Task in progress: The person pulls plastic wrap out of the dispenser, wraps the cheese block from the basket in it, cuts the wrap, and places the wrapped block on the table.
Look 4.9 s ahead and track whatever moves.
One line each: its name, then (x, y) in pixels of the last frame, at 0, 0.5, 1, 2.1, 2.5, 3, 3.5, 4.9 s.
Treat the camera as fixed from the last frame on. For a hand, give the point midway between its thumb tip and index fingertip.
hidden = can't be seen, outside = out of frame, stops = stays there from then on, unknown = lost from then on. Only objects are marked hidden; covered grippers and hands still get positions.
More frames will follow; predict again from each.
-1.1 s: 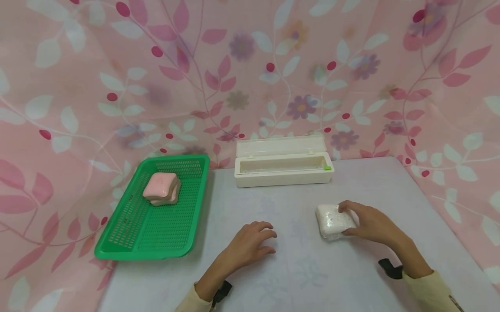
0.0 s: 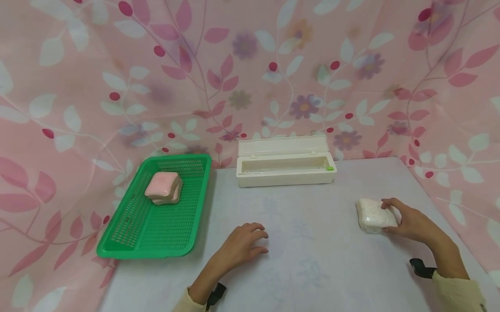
clear plastic wrap sheet: hidden hidden hidden (285, 171) (285, 170) (284, 166) (285, 160) (285, 152)
left hand: (265, 247) (263, 231) (251, 192) (250, 169) (250, 171) (247, 164) (245, 154) (243, 144)
right hand: (383, 221) (378, 209) (354, 184) (322, 168) (322, 169) (321, 162) (324, 152) (327, 142)

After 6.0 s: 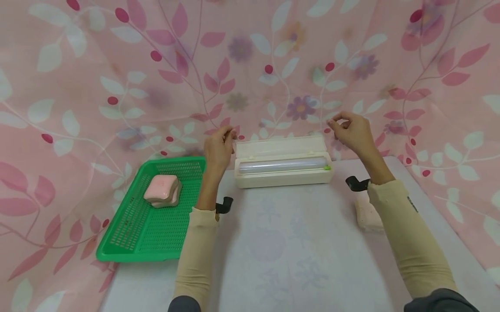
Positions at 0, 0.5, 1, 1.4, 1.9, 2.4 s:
clear plastic wrap sheet: (281, 146) (282, 141) (282, 137) (282, 133) (282, 132) (283, 130)
left hand: (234, 129) (230, 119) (225, 110) (223, 102) (220, 103) (217, 96)
right hand: (328, 122) (332, 110) (335, 102) (338, 95) (343, 92) (350, 88)

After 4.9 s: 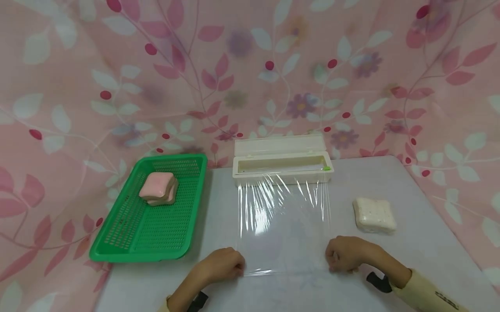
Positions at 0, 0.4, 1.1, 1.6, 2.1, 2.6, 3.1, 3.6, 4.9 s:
left hand: (238, 277) (239, 279) (238, 282) (186, 218) (159, 177) (160, 179) (158, 185) (157, 185) (161, 183)

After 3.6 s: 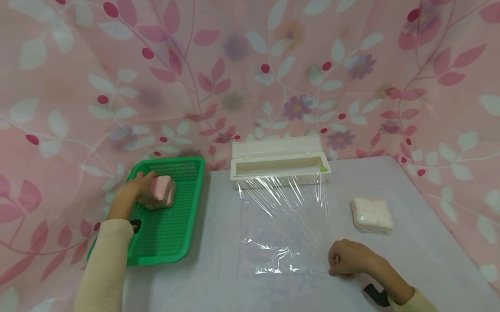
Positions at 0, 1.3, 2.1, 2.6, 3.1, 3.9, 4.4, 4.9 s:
pink cheese block: (157, 189) (160, 184) (207, 192) (245, 201) (273, 207) (283, 215) stops
left hand: (155, 188) (158, 185) (208, 194) (247, 203) (274, 212) (284, 220) (284, 221) (265, 240)

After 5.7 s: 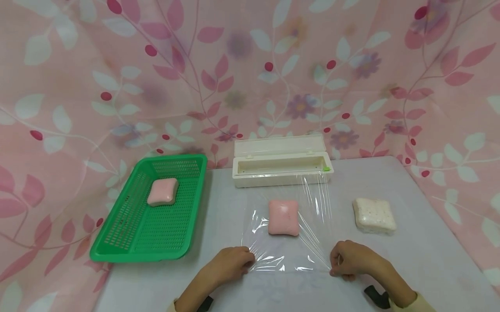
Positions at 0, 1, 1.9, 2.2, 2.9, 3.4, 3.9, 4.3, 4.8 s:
clear plastic wrap sheet: (286, 224) (286, 221) (286, 207) stops
left hand: (244, 272) (236, 270) (235, 234) (236, 221) (240, 206) (242, 210) (243, 209) (251, 208) (271, 221)
right hand: (333, 276) (334, 275) (337, 239) (337, 225) (329, 205) (323, 210) (322, 212) (323, 205) (302, 220)

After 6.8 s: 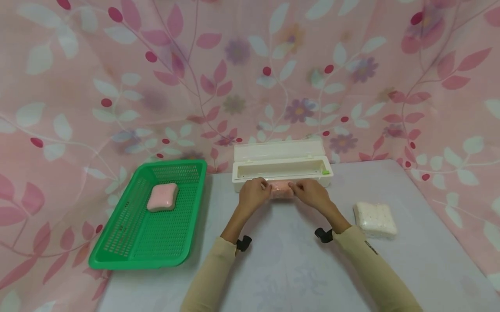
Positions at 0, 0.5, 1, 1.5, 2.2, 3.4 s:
left hand: (267, 187) (267, 178) (274, 188) (274, 188) (283, 186) (288, 196)
right hand: (293, 192) (290, 186) (292, 187) (292, 185) (298, 185) (325, 173)

